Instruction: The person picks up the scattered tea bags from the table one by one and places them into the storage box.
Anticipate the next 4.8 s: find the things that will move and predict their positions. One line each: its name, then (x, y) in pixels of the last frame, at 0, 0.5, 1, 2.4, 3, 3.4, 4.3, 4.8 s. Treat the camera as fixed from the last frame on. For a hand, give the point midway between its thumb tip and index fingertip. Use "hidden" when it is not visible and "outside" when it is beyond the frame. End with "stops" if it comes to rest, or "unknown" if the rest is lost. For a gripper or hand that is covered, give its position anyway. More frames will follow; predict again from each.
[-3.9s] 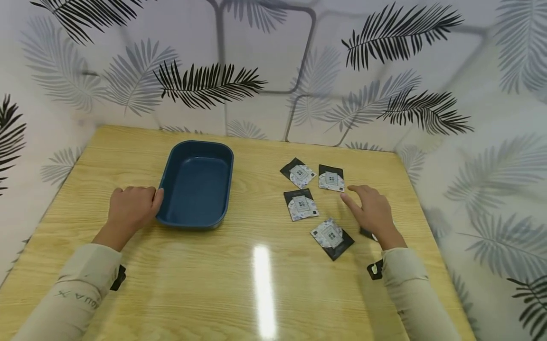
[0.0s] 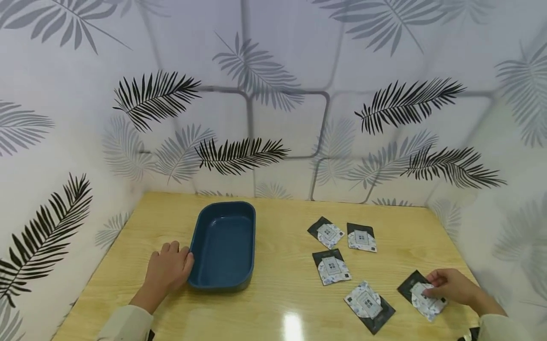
black and white tea bag: hidden hidden (426, 283) (373, 248) (343, 241) (328, 238) (298, 234) (280, 235)

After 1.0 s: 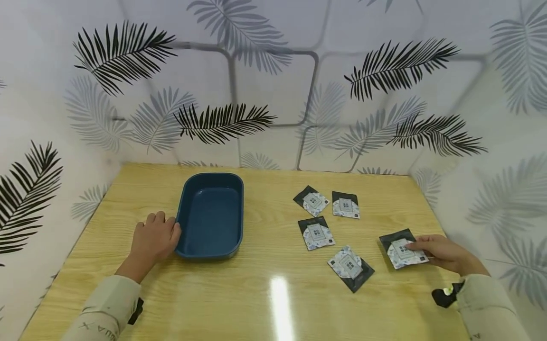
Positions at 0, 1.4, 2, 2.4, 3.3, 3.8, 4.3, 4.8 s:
black and white tea bag: (403, 249) (356, 218) (328, 212) (313, 210) (283, 207) (265, 208) (250, 209) (232, 216)
right hand: (405, 241) (361, 212) (330, 202) (314, 201) (291, 200) (276, 200) (261, 202) (241, 205)

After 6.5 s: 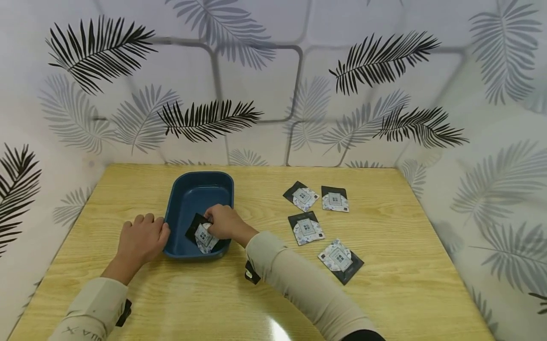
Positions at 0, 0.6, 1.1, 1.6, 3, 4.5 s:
right hand: (214, 220) (216, 211) (244, 198) (273, 192) (316, 206) (312, 219)

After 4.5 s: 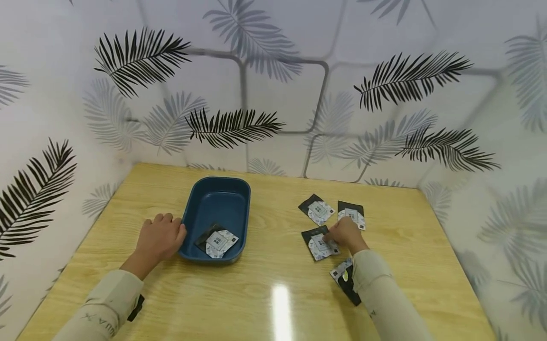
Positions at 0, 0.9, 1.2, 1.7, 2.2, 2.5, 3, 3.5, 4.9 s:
black and white tea bag: (320, 243) (324, 242) (324, 238) (317, 229) (303, 220) (292, 215) (278, 211) (267, 211) (233, 215)
right hand: (327, 232) (325, 228) (325, 225) (320, 217) (309, 208) (301, 203) (286, 201) (277, 200) (247, 201)

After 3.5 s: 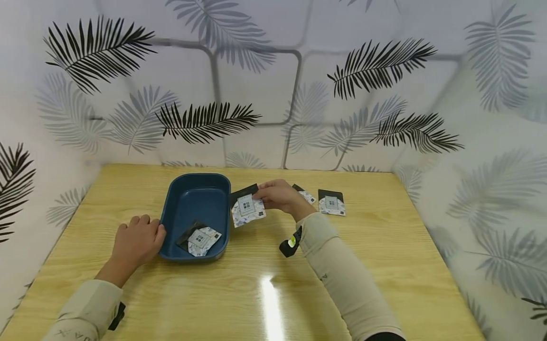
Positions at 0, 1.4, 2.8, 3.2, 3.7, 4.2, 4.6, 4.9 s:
black and white tea bag: (247, 206) (213, 212) (205, 213) (206, 217) stops
right hand: (258, 193) (227, 197) (221, 198) (226, 195) (236, 192) (259, 190) (279, 188) (289, 188)

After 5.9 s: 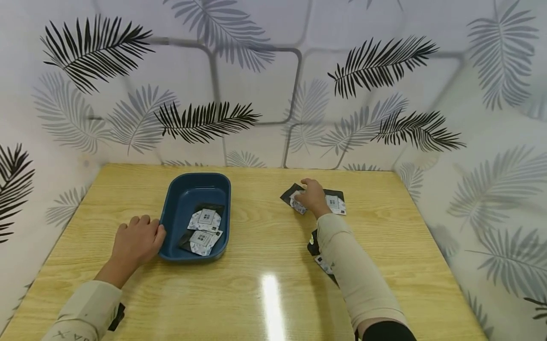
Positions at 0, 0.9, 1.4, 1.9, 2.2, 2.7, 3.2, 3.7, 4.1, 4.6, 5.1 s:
black and white tea bag: (296, 199) (296, 200) (298, 205) (291, 203) (288, 199) (279, 197) (265, 194) (251, 196) (239, 198) (225, 204) (208, 216)
right hand: (297, 187) (300, 188) (300, 191) (297, 187) (295, 184) (287, 180) (274, 178) (261, 178) (249, 180) (237, 188) (218, 199)

